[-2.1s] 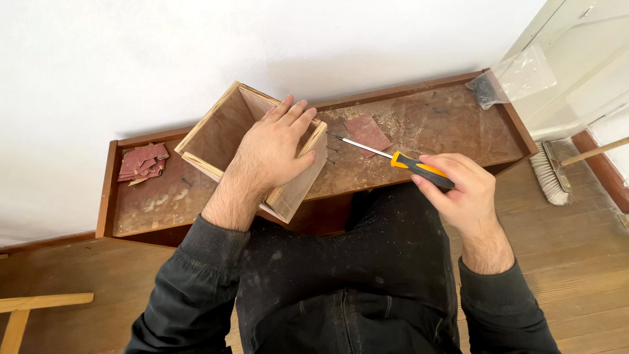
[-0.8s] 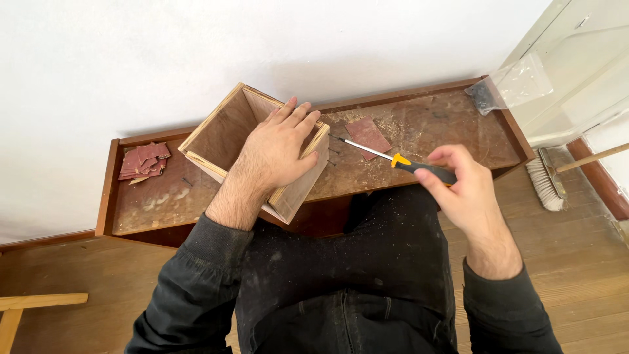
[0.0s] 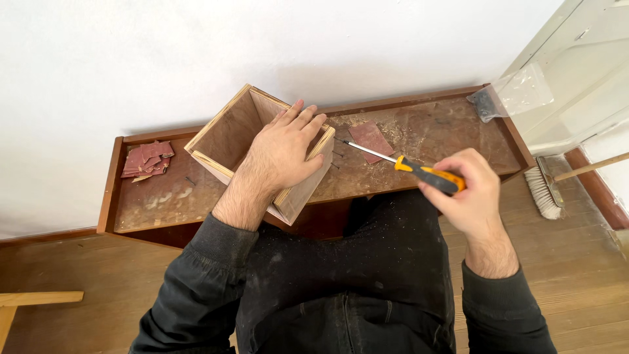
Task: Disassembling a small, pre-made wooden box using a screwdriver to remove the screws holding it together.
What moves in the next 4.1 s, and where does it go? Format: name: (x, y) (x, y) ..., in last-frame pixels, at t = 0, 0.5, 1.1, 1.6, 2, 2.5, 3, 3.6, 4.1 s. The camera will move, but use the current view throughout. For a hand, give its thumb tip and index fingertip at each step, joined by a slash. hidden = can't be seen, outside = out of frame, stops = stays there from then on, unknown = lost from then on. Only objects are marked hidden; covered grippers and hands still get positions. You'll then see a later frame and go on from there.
left hand: (321, 156)/(323, 119) (321, 157)/(323, 117) (319, 158)/(322, 117) (320, 158)/(323, 118) (320, 158)/(322, 118) (321, 158)/(322, 119) (320, 159)/(322, 118) (328, 152)/(323, 113) (312, 137)/(325, 122)
right hand: (419, 185)/(436, 171) (431, 175)/(440, 162) (437, 178)/(445, 164) (429, 189)/(437, 171) (426, 191)/(438, 175) (427, 187)/(435, 175) (422, 192)/(433, 180) (429, 201)/(431, 171) (436, 195)/(451, 173)

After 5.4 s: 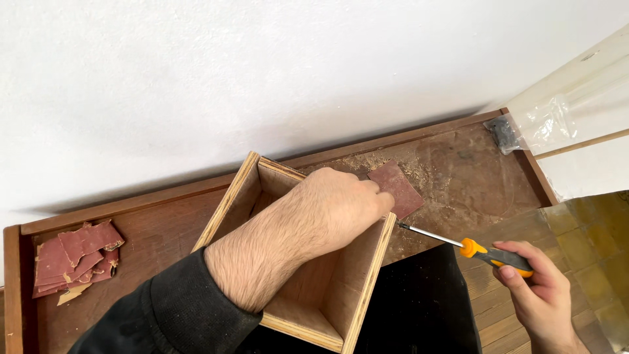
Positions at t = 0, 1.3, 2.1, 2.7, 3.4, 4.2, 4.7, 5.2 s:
yellow and black screwdriver: (472, 249) (470, 252) (472, 252) (468, 249) (462, 249) (465, 248) (458, 252) (470, 240)
small black screw: (401, 225) (393, 224) stops
left hand: (350, 214)/(367, 217) (346, 211)/(359, 225) (348, 208)/(362, 220) (345, 210)/(357, 221) (344, 209)/(355, 222) (344, 209)/(353, 220) (358, 209)/(375, 218) (364, 216)/(367, 202)
right hand: (506, 266)/(501, 247) (513, 276)/(508, 254) (502, 280)/(519, 253) (499, 285)/(514, 239) (504, 261)/(484, 263) (509, 267)/(505, 244) (513, 263)/(483, 244) (499, 264)/(518, 235)

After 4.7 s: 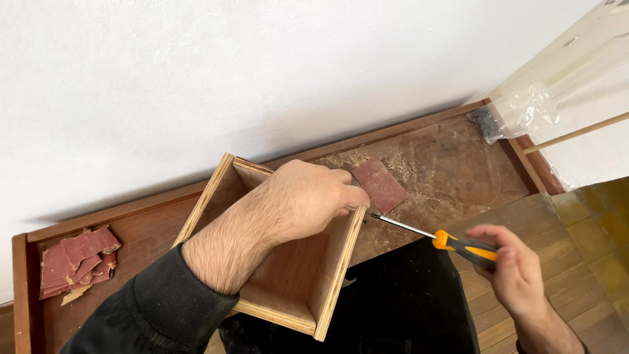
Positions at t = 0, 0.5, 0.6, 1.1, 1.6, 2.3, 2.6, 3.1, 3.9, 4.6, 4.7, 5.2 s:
yellow and black screwdriver: (444, 241) (454, 228) (453, 226) (444, 227) (439, 229) (440, 222) (443, 224) (441, 233) (438, 228) (442, 236) (436, 233) (437, 229)
small black screw: (374, 215) (376, 215) (375, 213) (368, 211) (363, 205) stops
left hand: (337, 204)/(356, 212) (345, 210)/(347, 197) (343, 209)/(343, 202) (342, 207)/(349, 204) (340, 203)/(351, 198) (340, 203)/(349, 203) (343, 203)/(350, 201) (340, 202)/(350, 201) (343, 203)/(350, 201) (342, 205)/(344, 211) (340, 202)/(332, 213) (342, 204)/(337, 211)
right hand: (495, 248)/(469, 231) (483, 249)/(500, 220) (485, 248)/(484, 214) (477, 249)/(487, 225) (471, 255)/(481, 230) (487, 240)/(471, 217) (478, 245)/(479, 225) (478, 259)/(482, 234) (483, 244)/(467, 233) (470, 265)/(485, 236) (486, 244)/(466, 239) (494, 243)/(472, 244)

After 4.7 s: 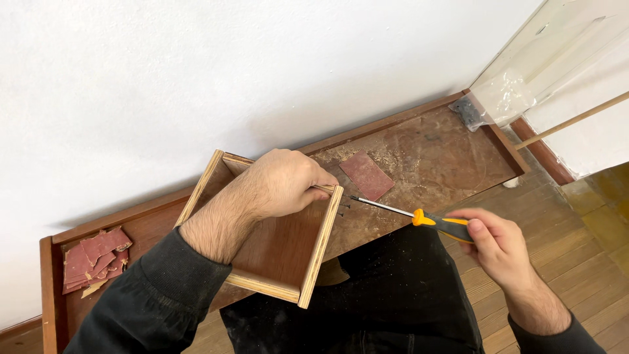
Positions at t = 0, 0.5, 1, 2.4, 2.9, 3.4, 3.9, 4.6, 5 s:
yellow and black screwdriver: (423, 218) (424, 215) (423, 213) (422, 211) (415, 221) (418, 221) (420, 211) (413, 209) (409, 208)
small black screw: (352, 198) (352, 197) (351, 197) (349, 196) (344, 196) (346, 197) (345, 195) (340, 190) (339, 187)
left hand: (324, 191)/(317, 201) (326, 192)/(322, 199) (324, 191)/(312, 198) (323, 192)/(326, 199) (321, 194)/(317, 184) (321, 194)/(323, 187) (308, 195)/(308, 190) (325, 185)/(333, 182) (336, 195)/(330, 179)
right hand: (469, 223)/(452, 222) (476, 222)/(460, 227) (476, 228)/(463, 211) (447, 228)/(451, 208) (432, 241)/(437, 218) (430, 238)/(439, 224) (442, 228)/(453, 211) (449, 230)/(446, 204) (444, 233)/(455, 205)

